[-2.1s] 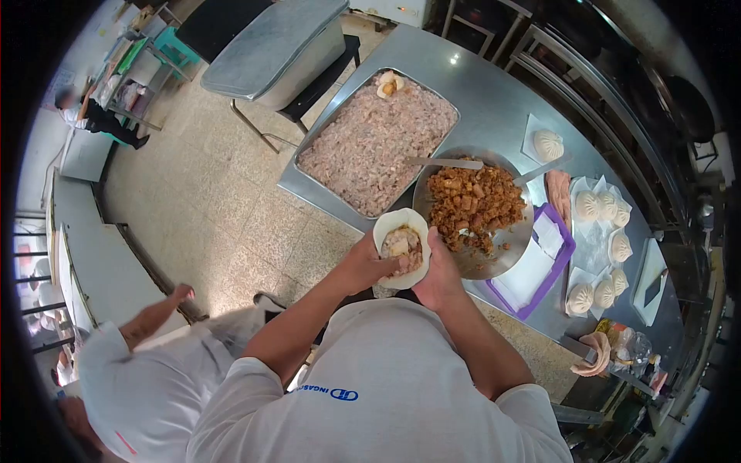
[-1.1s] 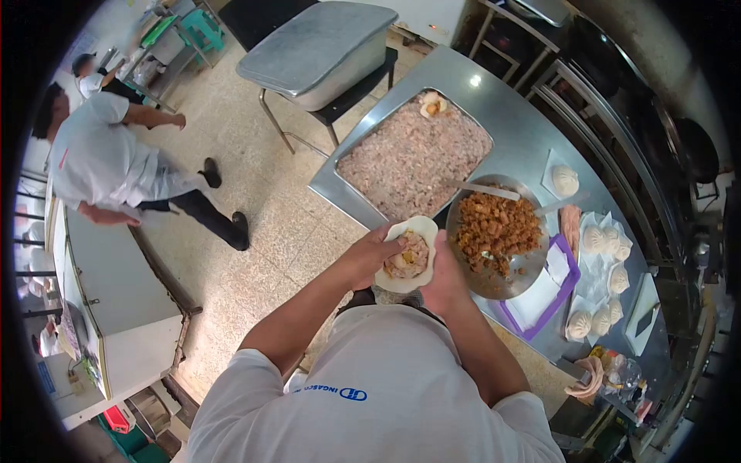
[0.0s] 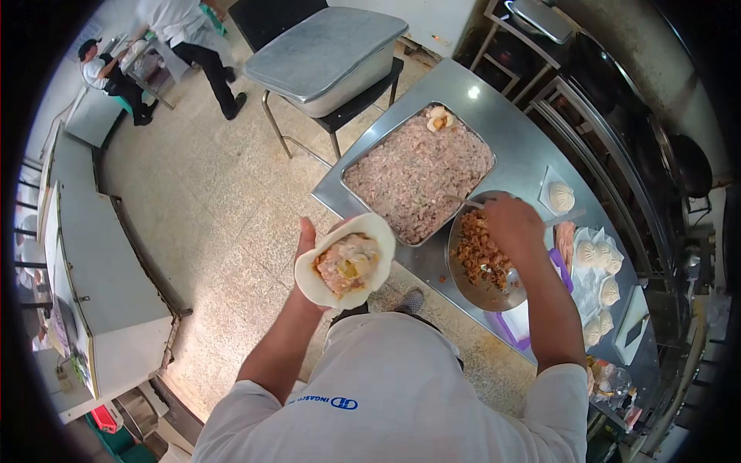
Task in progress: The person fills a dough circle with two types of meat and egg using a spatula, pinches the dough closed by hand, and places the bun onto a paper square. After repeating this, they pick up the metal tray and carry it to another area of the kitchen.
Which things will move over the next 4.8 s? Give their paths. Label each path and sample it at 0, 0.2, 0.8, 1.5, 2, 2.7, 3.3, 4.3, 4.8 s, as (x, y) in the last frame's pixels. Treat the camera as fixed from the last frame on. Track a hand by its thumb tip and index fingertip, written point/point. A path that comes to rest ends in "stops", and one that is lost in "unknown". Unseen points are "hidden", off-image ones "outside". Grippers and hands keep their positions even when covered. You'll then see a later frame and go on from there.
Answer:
large filled dough bun: (345, 262) (342, 257) (339, 241) (341, 242) (357, 248) (335, 244) (346, 243) (366, 225) (368, 244)
flat metal spatula: (472, 204) (470, 198) (462, 181) (456, 214) (402, 251) (469, 211) (424, 231) (461, 240) (461, 240)
left hand: (297, 220)/(351, 215) (298, 220)/(351, 214) (284, 211)/(341, 201) (291, 210)/(347, 202) (311, 204)/(372, 208) (284, 212)/(339, 203) (294, 208)/(358, 202) (297, 202)/(369, 184) (300, 207)/(375, 199)
right hand: (495, 212)/(494, 209) (508, 198)/(503, 191) (488, 211)/(483, 198) (479, 232)/(476, 219) (446, 270)/(437, 258) (486, 220)/(478, 209) (468, 246)/(462, 237) (414, 264)/(409, 263) (412, 263)/(415, 272)

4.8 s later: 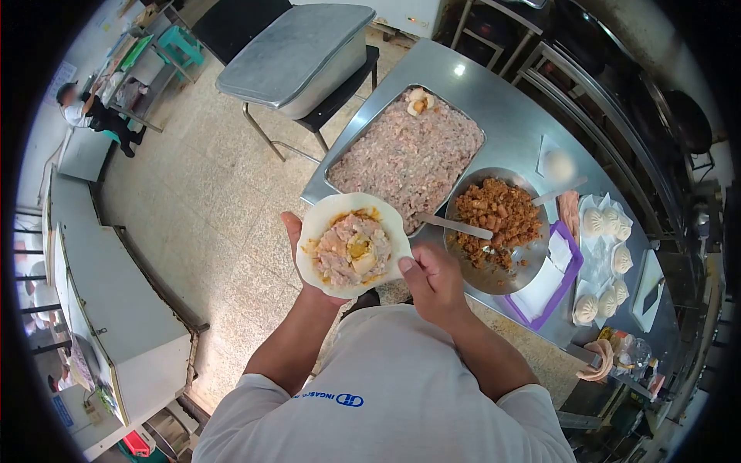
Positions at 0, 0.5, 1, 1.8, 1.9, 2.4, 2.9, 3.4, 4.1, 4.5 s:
large filled dough bun: (352, 244) (361, 260) (369, 266) (374, 262) (375, 265) (374, 261) (376, 272) (381, 275) (387, 277) (387, 280)
left hand: (280, 216)/(353, 197) (288, 216)/(366, 209) (300, 221)/(380, 215) (298, 216)/(384, 220) (301, 214)/(388, 219) (300, 211)/(385, 218) (303, 214)/(391, 229) (317, 215)/(395, 238) (343, 223)/(396, 246) (359, 230)/(400, 246)
right hand: (400, 258)/(405, 267) (413, 260)/(414, 259) (420, 258)/(423, 256) (419, 260)/(427, 261) (422, 250)/(427, 251) (420, 258)/(422, 258) (416, 263)/(418, 257) (421, 261)/(420, 258) (423, 269)/(427, 260) (421, 273)/(426, 264)

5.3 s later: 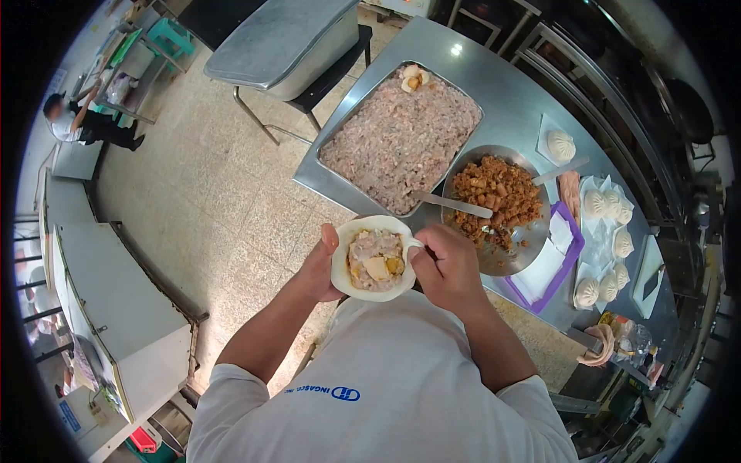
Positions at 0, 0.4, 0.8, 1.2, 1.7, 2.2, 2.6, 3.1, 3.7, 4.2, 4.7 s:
large filled dough bun: (375, 258) (376, 255) (378, 251) (382, 252) (386, 256) (386, 246) (383, 248) (385, 245) (385, 246) (386, 248) (390, 256)
left hand: (316, 226)/(385, 221) (333, 226)/(393, 220) (333, 231)/(386, 217) (359, 241)/(394, 217) (388, 255)/(406, 223) (351, 190)/(392, 201) (318, 221)/(390, 208) (315, 221)/(389, 202) (322, 218)/(398, 205) (325, 216)/(400, 207) (334, 209)/(404, 212)

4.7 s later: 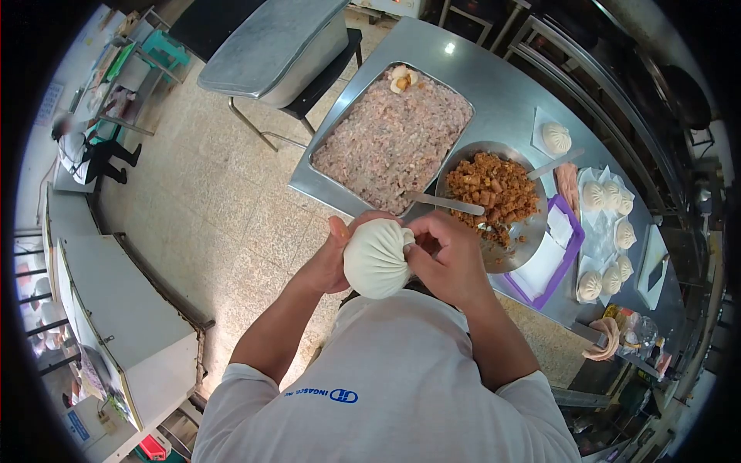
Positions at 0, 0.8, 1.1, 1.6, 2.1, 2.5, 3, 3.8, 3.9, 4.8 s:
large filled dough bun: (379, 257) (376, 255) (379, 254) (371, 246) (348, 254) (321, 242) (366, 263) (565, 329) (576, 333) (574, 302)
left hand: (320, 213)/(393, 212) (315, 210)/(392, 208) (318, 205)/(397, 215) (309, 201)/(388, 201) (299, 199)/(378, 212) (278, 193)/(347, 194) (326, 206)/(394, 223) (547, 282)/(575, 296) (560, 285)/(584, 300) (558, 254)/(589, 264)
right hand: (409, 240)/(410, 235) (414, 243)/(416, 236) (416, 249)/(418, 240) (405, 262)/(404, 241) (375, 266)/(375, 257) (340, 273)/(335, 249) (381, 283)/(382, 266) (570, 347)/(580, 337) (581, 352)/(592, 343) (614, 314)/(606, 272)

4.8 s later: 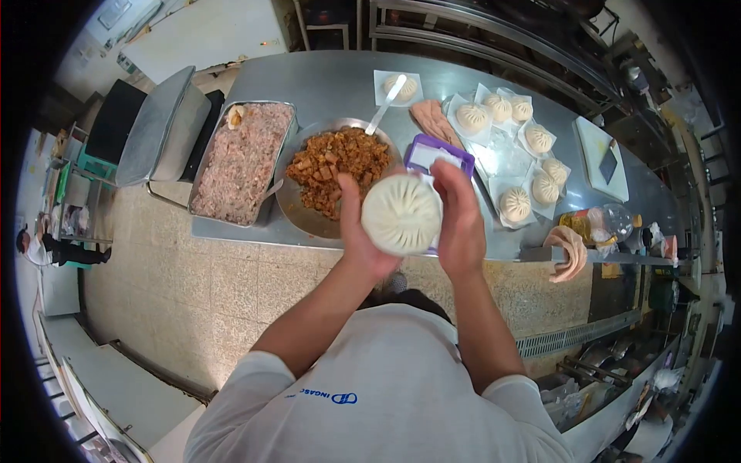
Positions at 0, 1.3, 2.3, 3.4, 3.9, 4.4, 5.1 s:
large filled dough bun: (402, 214) (516, 226) (493, 227) (499, 219) (501, 182) (470, 138) (345, 85)
white paper square: (427, 210) (427, 210) (427, 210) (428, 210) (457, 165) (446, 140) (348, 89)
left hand: (338, 175)/(403, 166) (427, 193)/(431, 171) (427, 194)/(433, 175) (427, 191)/(433, 179) (442, 144)/(449, 144) (426, 117)/(441, 125) (295, 89)/(307, 89)
right hand: (470, 200)/(443, 163) (544, 218)/(506, 200) (521, 213)/(492, 200) (522, 206)/(497, 195) (498, 191)/(501, 163) (459, 155)/(469, 116) (353, 95)/(333, 78)

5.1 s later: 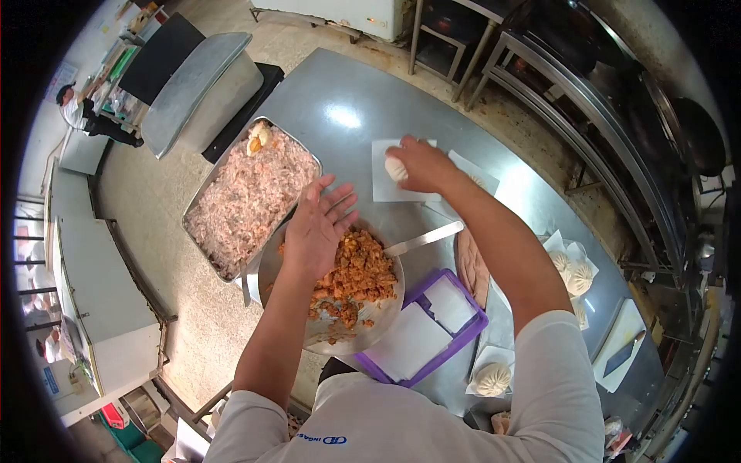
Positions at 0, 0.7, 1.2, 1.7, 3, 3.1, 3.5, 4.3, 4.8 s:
pleated white bun on paper: (518, 272) (515, 269) (537, 242) (526, 182) (512, 198) stops
pleated white bun on paper: (557, 265) (557, 265) (557, 265) hidden (566, 251) (561, 218) (476, 148) (488, 157) (488, 157)
pleated white bun on paper: (578, 278) (578, 278) (578, 278) (578, 278) (578, 278) (578, 278) (578, 278) (574, 269) (567, 268)
left hand: (307, 185)/(332, 176) (408, 244)/(417, 213) (375, 300)/(398, 276) (382, 310)/(406, 280) (437, 312)/(453, 305) (433, 315)/(451, 308) (405, 323)/(432, 310) (485, 362)/(495, 345) (473, 356)/(482, 342)
right hand: (402, 185)/(389, 147) (505, 291)/(521, 250) (533, 243)/(541, 226) (522, 189)/(533, 166) (576, 232)/(571, 217) (571, 202)/(569, 187) (472, 162)/(484, 133) (564, 275)/(584, 257) (561, 267)/(572, 254)

